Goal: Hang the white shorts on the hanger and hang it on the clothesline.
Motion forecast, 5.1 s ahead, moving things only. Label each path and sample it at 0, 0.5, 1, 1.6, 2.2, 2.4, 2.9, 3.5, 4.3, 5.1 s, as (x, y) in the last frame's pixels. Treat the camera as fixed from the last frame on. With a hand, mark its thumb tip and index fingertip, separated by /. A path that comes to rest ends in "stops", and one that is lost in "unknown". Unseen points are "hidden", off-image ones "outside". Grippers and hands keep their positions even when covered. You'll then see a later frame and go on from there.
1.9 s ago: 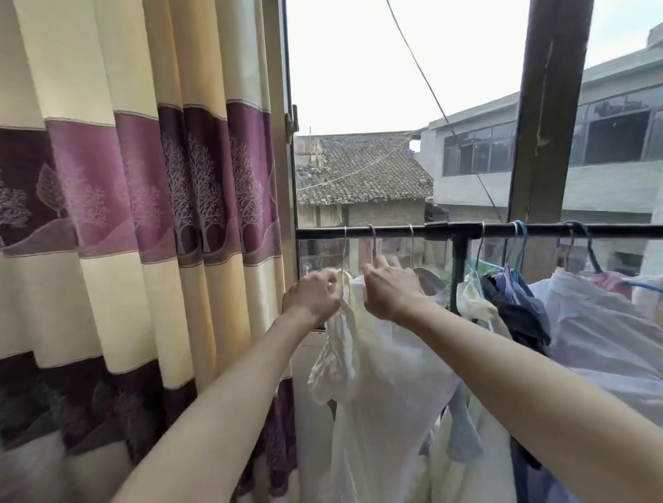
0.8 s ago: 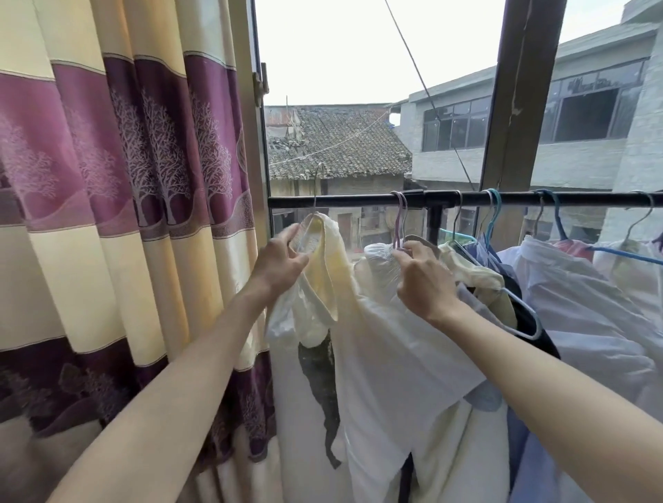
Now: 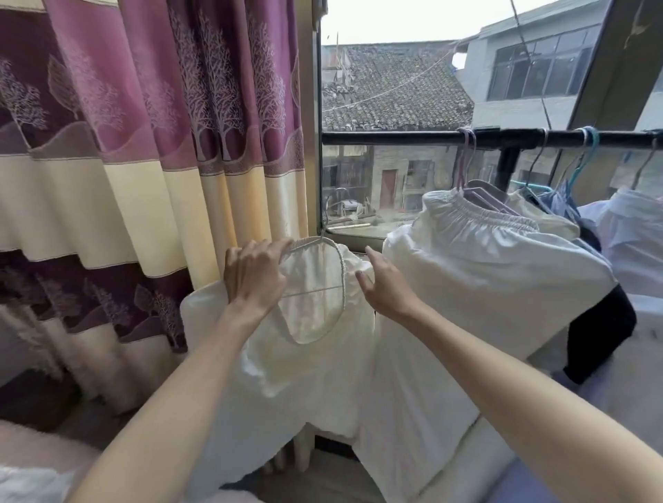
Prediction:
white shorts: (290, 363) (333, 375) (338, 364) (349, 336) (265, 320) (281, 313) (290, 315) (278, 328) (305, 364) (318, 355)
metal wire hanger: (311, 259) (335, 266) (357, 271) (360, 256) (306, 244) (295, 237) (286, 234) (276, 234) (338, 267) (374, 258)
left hand: (265, 258)/(289, 230) (273, 256)/(281, 240) (268, 243)/(278, 231) (322, 256)/(320, 258) (263, 239)/(269, 242) (256, 234)/(267, 241) (253, 238)/(260, 240) (240, 236)/(249, 240) (244, 224)/(252, 221) (228, 257)/(225, 249)
right hand: (357, 272)/(366, 247) (333, 254)/(330, 261) (354, 270)/(353, 275) (350, 247)/(348, 251) (387, 245)/(389, 236) (350, 249)/(357, 240) (385, 270)/(386, 277) (391, 284)/(390, 271) (336, 237)/(331, 245) (375, 242)/(367, 238)

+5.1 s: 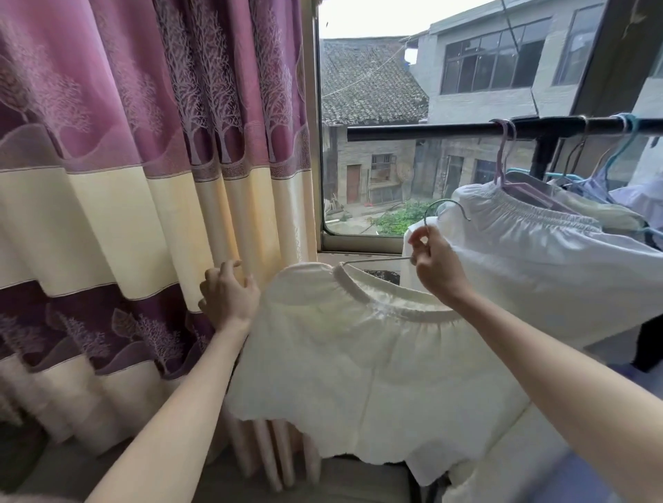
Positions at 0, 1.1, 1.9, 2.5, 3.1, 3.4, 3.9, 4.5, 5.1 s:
white shorts: (368, 373) (372, 374) (389, 362) (379, 382) (347, 363) (340, 361) (369, 371) (364, 374) (376, 367)
metal wire hanger: (416, 261) (404, 248) (410, 257) (411, 259) (348, 252) (345, 253) (401, 273) (420, 273) (418, 271)
left hand: (248, 273)/(241, 265) (349, 290)/(349, 271) (324, 261)/(323, 250) (306, 261)/(309, 258) (281, 268)/(282, 266) (281, 279)/(279, 277) (298, 301)/(284, 278) (248, 297)/(257, 290) (317, 280)/(318, 291)
right hand: (415, 245)/(407, 241) (394, 228)/(390, 230) (402, 240)/(402, 244) (407, 240)/(403, 245) (417, 274)/(414, 269) (419, 269)/(414, 261) (397, 241)/(390, 252) (426, 242)/(420, 240) (424, 238)/(419, 237)

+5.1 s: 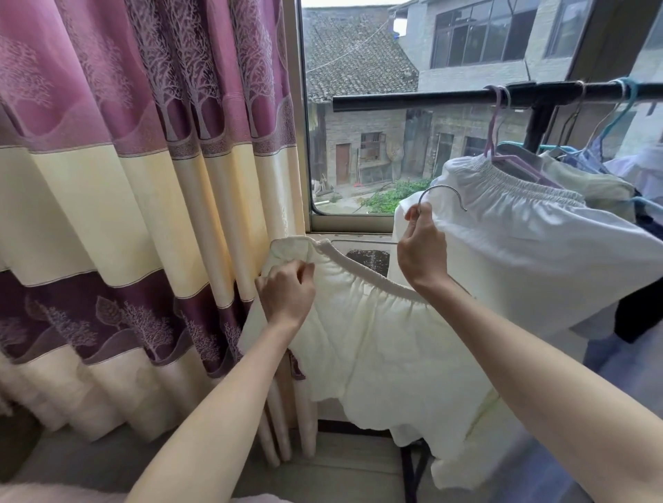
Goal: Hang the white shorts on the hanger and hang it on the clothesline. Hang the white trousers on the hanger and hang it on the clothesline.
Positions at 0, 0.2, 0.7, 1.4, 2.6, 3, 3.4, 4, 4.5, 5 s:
white shorts: (368, 347) (383, 354) (380, 352) (353, 361) (277, 372) (347, 330) (393, 288) (392, 290) (394, 291) (397, 297)
metal wire hanger: (409, 249) (415, 249) (422, 243) (372, 265) (308, 244) (366, 170) (405, 129) (425, 162) (407, 161) (405, 161)
white trousers: (534, 259) (534, 259) (534, 259) (534, 259) (534, 259) (534, 259) (504, 276) (507, 271) (499, 273) (514, 240)
pink plastic hanger: (499, 159) (499, 159) (499, 159) (499, 159) (499, 159) (499, 159) (496, 124) (496, 143) (492, 142) (532, 108)
left hand: (306, 262)/(307, 273) (298, 268)/(302, 280) (266, 288)/(272, 304) (313, 268)/(310, 273) (309, 252)/(308, 260) (364, 187)/(363, 199) (417, 131)/(411, 143) (431, 178)/(417, 193) (423, 184)/(414, 202) (417, 181)/(400, 152)
right hand: (416, 215)/(410, 214) (426, 220)/(420, 215) (429, 209)/(423, 208) (371, 250)/(367, 240) (400, 214)/(393, 207) (449, 161)/(437, 140) (484, 159)/(489, 125) (511, 164)/(500, 160) (506, 168)/(494, 161) (546, 130)/(535, 151)

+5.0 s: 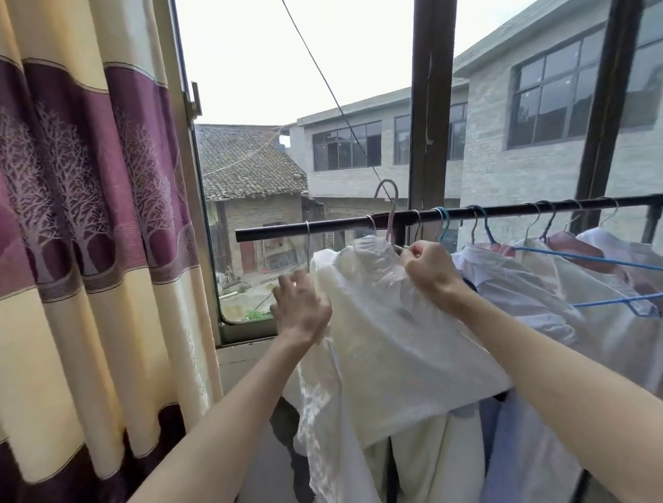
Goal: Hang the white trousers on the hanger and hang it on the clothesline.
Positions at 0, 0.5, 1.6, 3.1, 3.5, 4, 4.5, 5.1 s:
white trousers: (404, 347) (537, 429) outside outside outside outside outside outside
pink plastic hanger: (392, 239) (525, 284) outside outside outside outside outside outside
left hand: (322, 294)/(303, 270) (465, 339)/(459, 346) outside (635, 363)/(633, 357) (646, 324)/(648, 324) (655, 326)/(638, 307) outside (545, 367)/(545, 384)
right hand: (405, 251)/(402, 265) (556, 285)/(551, 289) outside outside outside outside outside outside

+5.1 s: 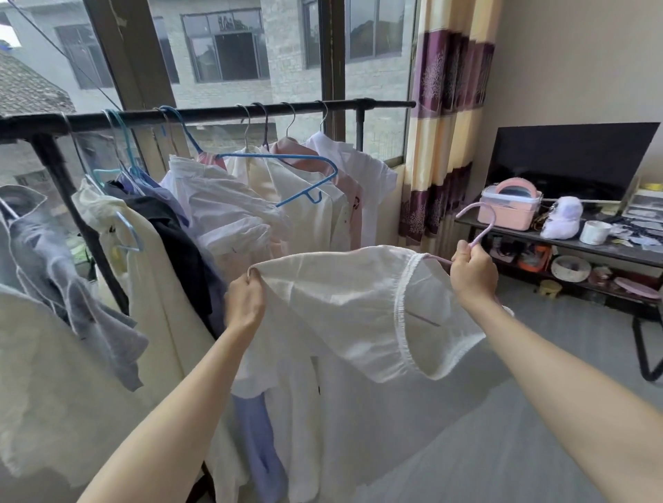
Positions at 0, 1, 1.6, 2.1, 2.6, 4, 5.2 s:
white trousers: (368, 353) (405, 374) (401, 372) (398, 380) (391, 378) (376, 365) (408, 365)
pink plastic hanger: (461, 259) (433, 255) (429, 250) (410, 250) (399, 242) (385, 238) (437, 240)
left hand: (249, 268)/(258, 282) (318, 266)/(314, 280) (345, 271)/(341, 264) (324, 263)/(326, 273) (321, 266)/(323, 275) (309, 261)/(317, 269) (300, 255)/(304, 249)
right hand: (465, 240)/(456, 256) (438, 225)/(434, 247) (431, 221)/(427, 242) (414, 219)/(410, 239) (429, 270)/(417, 258) (441, 257)/(433, 242) (436, 218)/(437, 231)

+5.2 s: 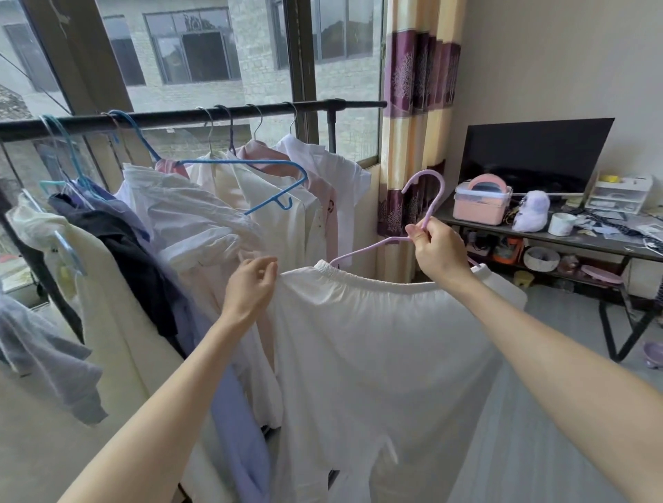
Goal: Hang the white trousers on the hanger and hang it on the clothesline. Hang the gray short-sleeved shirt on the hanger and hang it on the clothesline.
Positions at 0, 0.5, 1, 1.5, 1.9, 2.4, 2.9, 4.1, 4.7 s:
white shorts: (41, 446) (41, 446) (41, 446) (41, 446) (41, 446) (41, 446) outside outside outside
white trousers: (388, 373) (401, 377) (380, 385) (347, 433) (287, 464) outside outside outside outside
pink plastic hanger: (412, 244) (404, 242) (377, 255) (257, 332) (147, 369) (66, 383) outside outside outside
gray short-sleeved shirt: (43, 358) (43, 358) (43, 358) (43, 358) (43, 358) (43, 358) (43, 358) (43, 358) outside
left hand: (273, 265)/(277, 259) (311, 271)/(315, 269) (298, 277)/(301, 288) (210, 308)/(215, 304) (62, 331)/(74, 330) outside outside outside outside
right hand: (410, 221)/(412, 234) (401, 221)/(406, 235) (381, 248)/(379, 259) (255, 329)/(255, 340) (147, 354)/(141, 382) (61, 365)/(49, 397) outside outside outside

